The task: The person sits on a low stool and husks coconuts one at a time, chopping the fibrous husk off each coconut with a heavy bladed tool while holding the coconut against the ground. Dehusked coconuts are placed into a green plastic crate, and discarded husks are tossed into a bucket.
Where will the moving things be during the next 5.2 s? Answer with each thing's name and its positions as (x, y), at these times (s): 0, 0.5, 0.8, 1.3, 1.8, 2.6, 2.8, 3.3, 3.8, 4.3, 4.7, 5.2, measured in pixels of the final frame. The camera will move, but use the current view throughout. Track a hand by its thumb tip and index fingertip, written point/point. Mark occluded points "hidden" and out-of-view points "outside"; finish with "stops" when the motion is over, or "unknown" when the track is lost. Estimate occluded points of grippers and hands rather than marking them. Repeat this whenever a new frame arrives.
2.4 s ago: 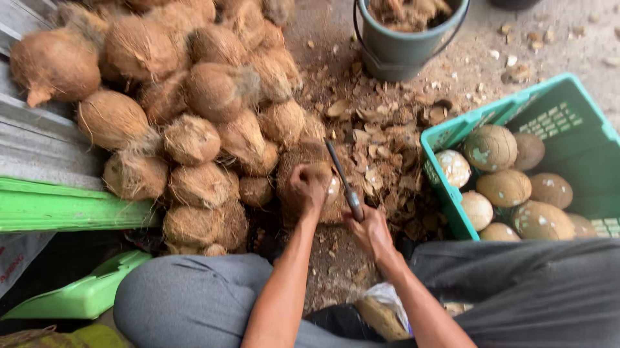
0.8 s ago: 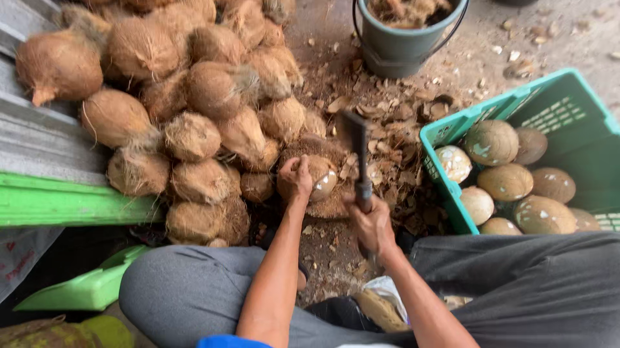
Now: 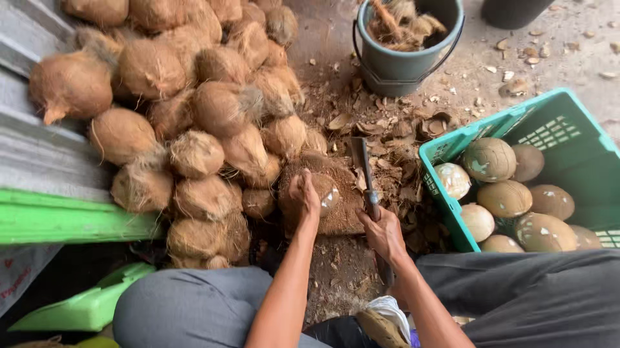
heavy cleaver with dark handle: (371, 194) (367, 194) (357, 204) (358, 201) (354, 214) (354, 211) (376, 196) (358, 213) stops
right hand: (359, 212)/(368, 226) (355, 221)/(352, 229) (347, 225)/(349, 231) (349, 220)/(354, 232) (344, 230)/(355, 237) (345, 226)/(349, 238) (357, 215)/(359, 230) (347, 222)/(351, 230) (343, 232)/(343, 239) (343, 227)/(352, 243) (343, 225)/(348, 239) (345, 229)/(348, 238)

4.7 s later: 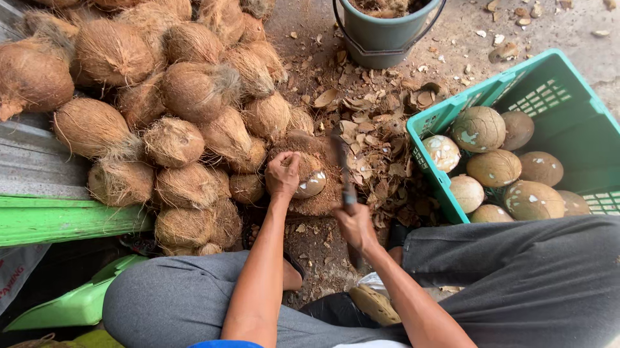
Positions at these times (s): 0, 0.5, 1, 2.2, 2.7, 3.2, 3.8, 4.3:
heavy cleaver with dark handle: (348, 193) (345, 190) (350, 181) (352, 185) (354, 179) (341, 189) (347, 177) (341, 189)
left hand: (294, 153)/(295, 158) (295, 150)/(295, 157) (308, 157)/(292, 160) (295, 149)/(297, 155) (298, 145)/(287, 149) (292, 157)/(287, 159) (298, 161)/(282, 158) (280, 162)/(272, 163)
right hand: (334, 203)/(339, 217) (336, 207)/(340, 216) (338, 200)/(344, 204) (345, 203)/(346, 204) (346, 199)/(345, 198) (336, 208)/(345, 220) (339, 199)/(340, 207) (336, 209)/(339, 208)

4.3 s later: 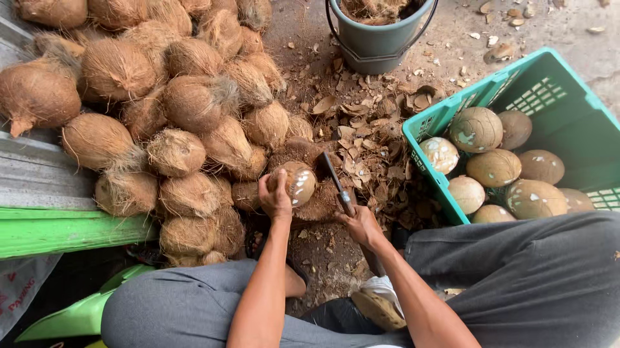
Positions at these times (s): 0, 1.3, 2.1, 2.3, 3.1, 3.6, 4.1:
heavy cleaver with dark handle: (343, 195) (330, 198) (356, 179) (357, 177) (359, 177) (362, 181) (337, 198)
left hand: (281, 171)/(273, 172) (281, 174)/(268, 184) (277, 173)/(272, 179) (284, 167)/(273, 171) (290, 154)/(291, 163) stops
right hand: (338, 215)/(341, 214) (325, 209)/(333, 221) (349, 198)/(357, 205) (350, 195)/(357, 201) (346, 200)/(347, 209) (343, 194)/(346, 212) (330, 211)/(337, 224)

